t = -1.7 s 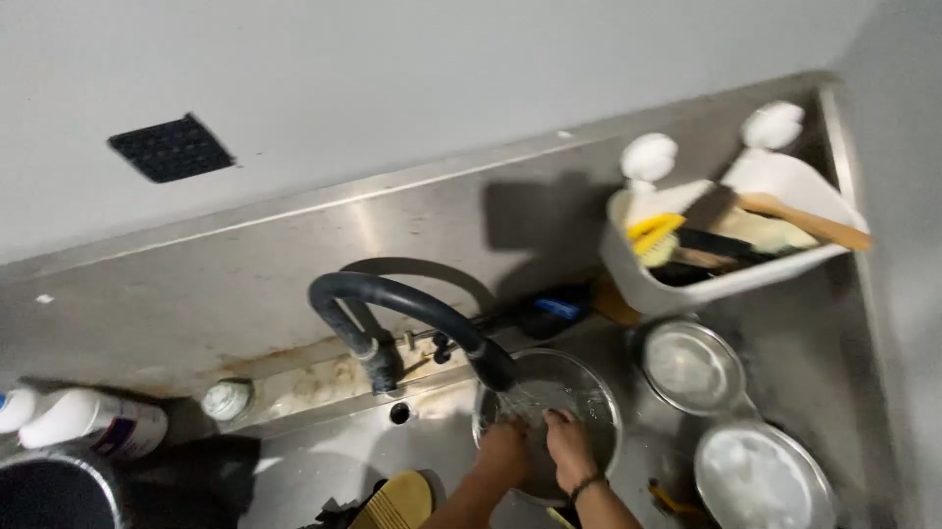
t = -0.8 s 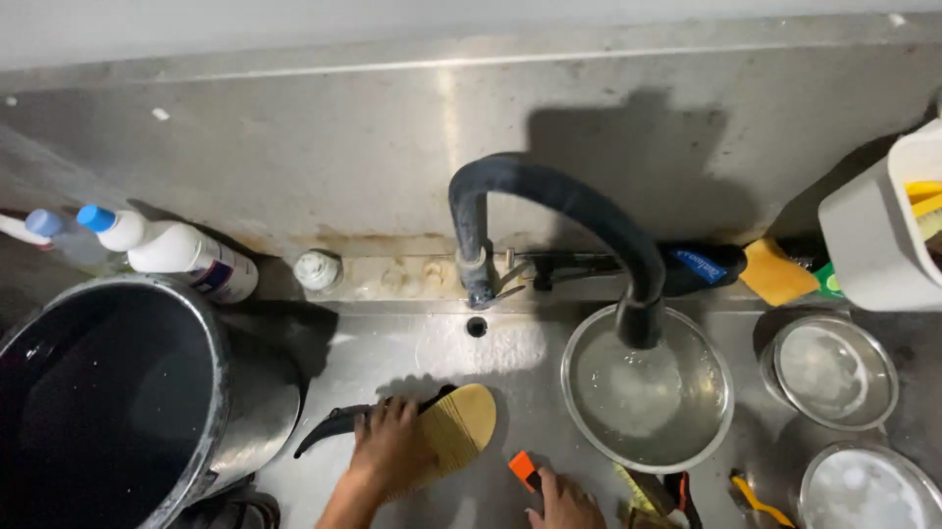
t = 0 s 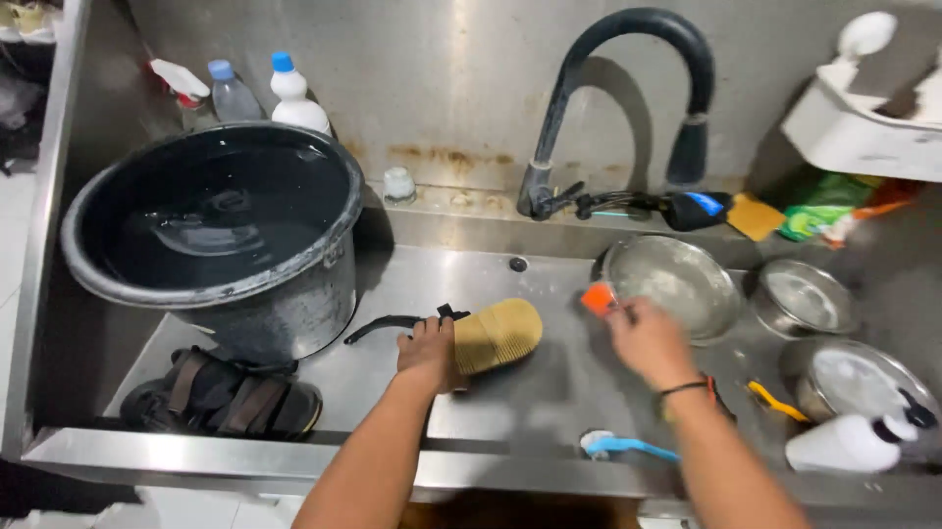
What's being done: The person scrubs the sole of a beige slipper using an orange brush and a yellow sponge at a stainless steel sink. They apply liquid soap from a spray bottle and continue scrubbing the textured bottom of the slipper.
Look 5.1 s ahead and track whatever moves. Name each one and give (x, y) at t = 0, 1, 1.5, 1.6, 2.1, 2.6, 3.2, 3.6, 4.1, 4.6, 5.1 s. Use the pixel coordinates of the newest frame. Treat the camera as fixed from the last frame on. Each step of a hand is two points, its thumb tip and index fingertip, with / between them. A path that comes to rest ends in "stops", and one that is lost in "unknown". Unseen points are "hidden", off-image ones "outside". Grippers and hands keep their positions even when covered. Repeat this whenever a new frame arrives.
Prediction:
beige-soled slipper with black straps: (477, 341) (467, 333) (455, 356) (462, 367) (466, 343) (470, 336) (478, 329) (475, 333) (479, 357) (476, 338) (470, 339)
orange scrub brush: (606, 303) (525, 317) (455, 335) (493, 306) (487, 314) (483, 372) (524, 330) (518, 340) (509, 314) (506, 297) (489, 318)
left hand: (469, 389)/(447, 325) (459, 387)/(431, 333) (453, 384)/(429, 342) (466, 381)/(429, 353) (454, 397)/(428, 345) (467, 387)/(434, 341) (473, 388)/(440, 344) (465, 374)/(440, 347) (457, 400)/(441, 360) (464, 382)/(443, 342) (469, 371)/(442, 341)
right hand: (614, 314)/(619, 314) (529, 302)/(549, 325) (492, 308)/(494, 314) (487, 295)/(497, 306) (497, 314)/(504, 327) (498, 341)/(512, 355) (531, 345)/(537, 349) (540, 333)/(545, 351) (522, 309)/(527, 322) (508, 306)/(515, 305) (517, 302)/(512, 306)

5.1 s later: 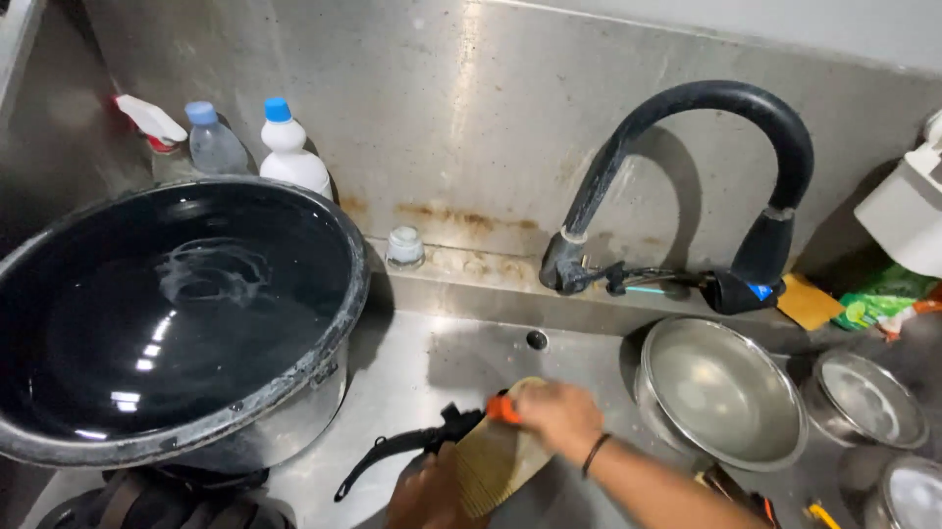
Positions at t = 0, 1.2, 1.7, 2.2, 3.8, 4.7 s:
beige-soled slipper with black straps: (493, 458) (504, 440) (499, 445) (487, 464) (442, 473) (448, 455)
orange scrub brush: (511, 410) (563, 404) (516, 405) (564, 388) (510, 406) (471, 479)
left hand: (490, 492)/(455, 443) (489, 504)/(456, 438) (462, 477)/(456, 443) (433, 491)/(438, 419) (405, 518)/(379, 458) (438, 512)/(393, 446)
right hand: (545, 391)/(539, 395) (565, 432)/(580, 425) (530, 426)/(539, 411) (582, 398)/(586, 397) (522, 415)/(524, 420) (506, 444)/(516, 457)

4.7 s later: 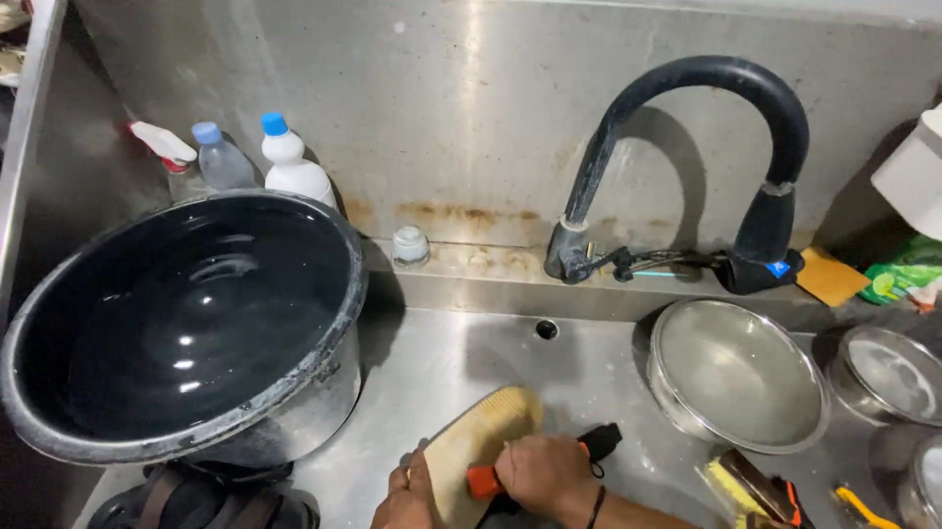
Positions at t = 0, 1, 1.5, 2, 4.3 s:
orange scrub brush: (492, 479) (524, 383) (537, 379) (514, 436) (536, 393)
left hand: (459, 512)/(415, 448) (444, 502)/(425, 443) (465, 520)/(429, 437) (453, 522)/(426, 440) outside/(427, 431)
right hand: (525, 444)/(536, 457) (526, 388)/(540, 401) (517, 385)/(534, 397) (537, 419)/(546, 436) (535, 402)/(537, 414)

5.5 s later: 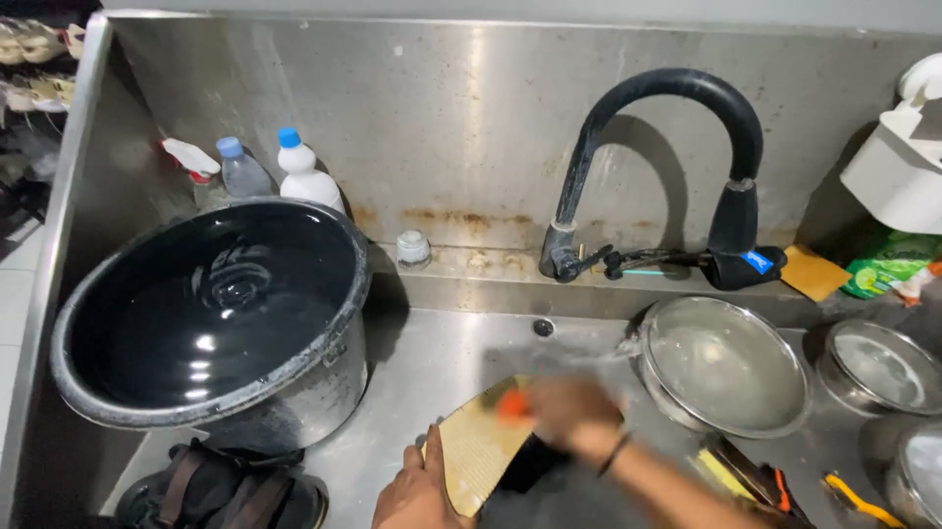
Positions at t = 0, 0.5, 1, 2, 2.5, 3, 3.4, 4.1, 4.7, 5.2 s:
beige-soled slipper with black straps: (475, 448) (482, 449) (481, 440) (476, 450) (481, 450) (494, 445) (475, 455) (470, 456) (470, 417) (489, 454)
orange scrub brush: (521, 406) (536, 377) (526, 372) (522, 435) (526, 379) (533, 383) (490, 429) (618, 345) (717, 358) (645, 396)
left hand: (472, 508)/(430, 428) (445, 497)/(432, 433) (431, 480)/(436, 426) (440, 488)/(436, 433) (440, 492)/(438, 431) (437, 472)/(446, 425) (423, 462)/(441, 432) (417, 512)/(425, 421) (522, 460)/(456, 410) (484, 515)/(469, 417)
right hand: (559, 401)/(556, 410) (539, 383)/(539, 388) (528, 391)/(539, 403) (549, 424)/(559, 432) (545, 385)/(549, 404) (536, 392)/(549, 401) (520, 417)/(531, 430) (646, 364)/(644, 350) (728, 375)/(743, 384) (660, 429)/(649, 389)

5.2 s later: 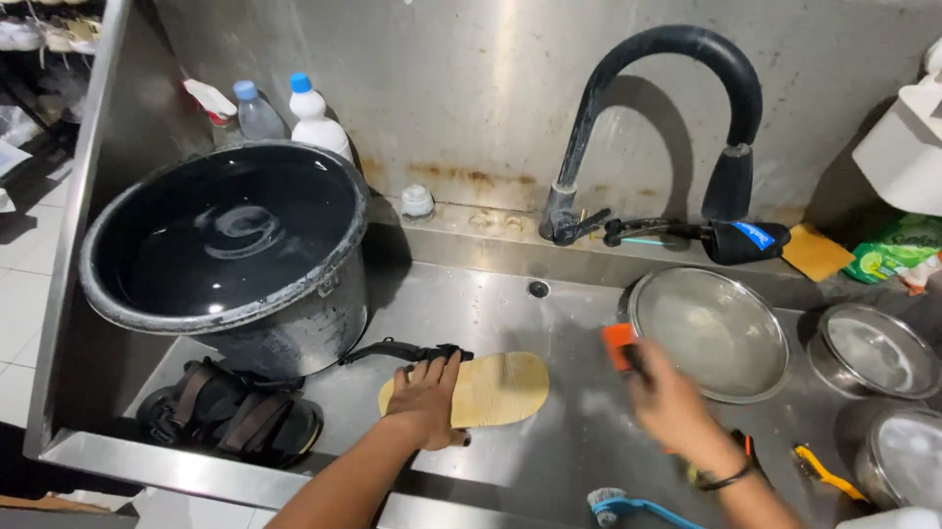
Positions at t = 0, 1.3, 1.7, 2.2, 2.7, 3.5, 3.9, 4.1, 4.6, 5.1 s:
beige-soled slipper with black straps: (471, 391) (477, 369) (485, 384) (481, 374) (482, 368) (485, 372) (482, 370) (487, 372) (487, 372) (488, 360)
orange scrub brush: (626, 351) (529, 368) (534, 408) (503, 338) (514, 374) (505, 377) (490, 348) (505, 385) (495, 357) (507, 367)
left hand: (461, 442)/(457, 357) (490, 417)/(476, 367) (494, 419)/(473, 370) (495, 412)/(474, 370) (496, 414)/(473, 366) (500, 404)/(473, 357) (497, 403)/(470, 355) (497, 412)/(474, 359) (479, 392)/(470, 354) (472, 378)/(473, 352)
right hand: (636, 382)/(631, 346) (544, 387)/(532, 370) (543, 405)/(530, 386) (519, 354)/(504, 356) (534, 403)/(513, 374) (516, 388)/(506, 376) (501, 378)/(497, 377) (513, 396)/(502, 384) (512, 391)/(499, 364) (527, 406)/(514, 381)

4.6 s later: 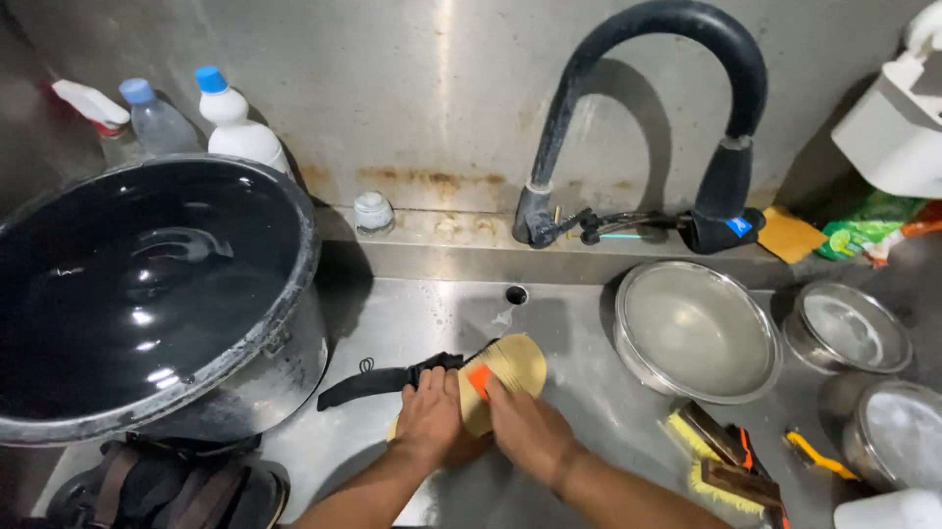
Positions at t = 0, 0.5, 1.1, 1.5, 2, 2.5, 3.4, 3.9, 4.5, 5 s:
orange scrub brush: (483, 384) (496, 392) (479, 365) (488, 367) (534, 431) (500, 353) (546, 421) (526, 359) (528, 395) (516, 382)
left hand: (467, 420)/(452, 377) (458, 405)/(456, 376) (491, 438)/(464, 385) (500, 440)/(462, 377) (504, 436)/(466, 379) (497, 438)/(465, 380) (498, 439)/(465, 375) (493, 444)/(465, 378) (505, 439)/(468, 375) (506, 436)/(467, 377)
right hand: (506, 420)/(488, 391) (524, 435)/(505, 406) (500, 388)/(485, 366) (502, 388)/(488, 367) (549, 438)/(532, 410) (528, 372)/(502, 350) (550, 409)/(550, 425) (549, 393)/(541, 385) (549, 419)/(529, 394) (541, 413)/(524, 388)

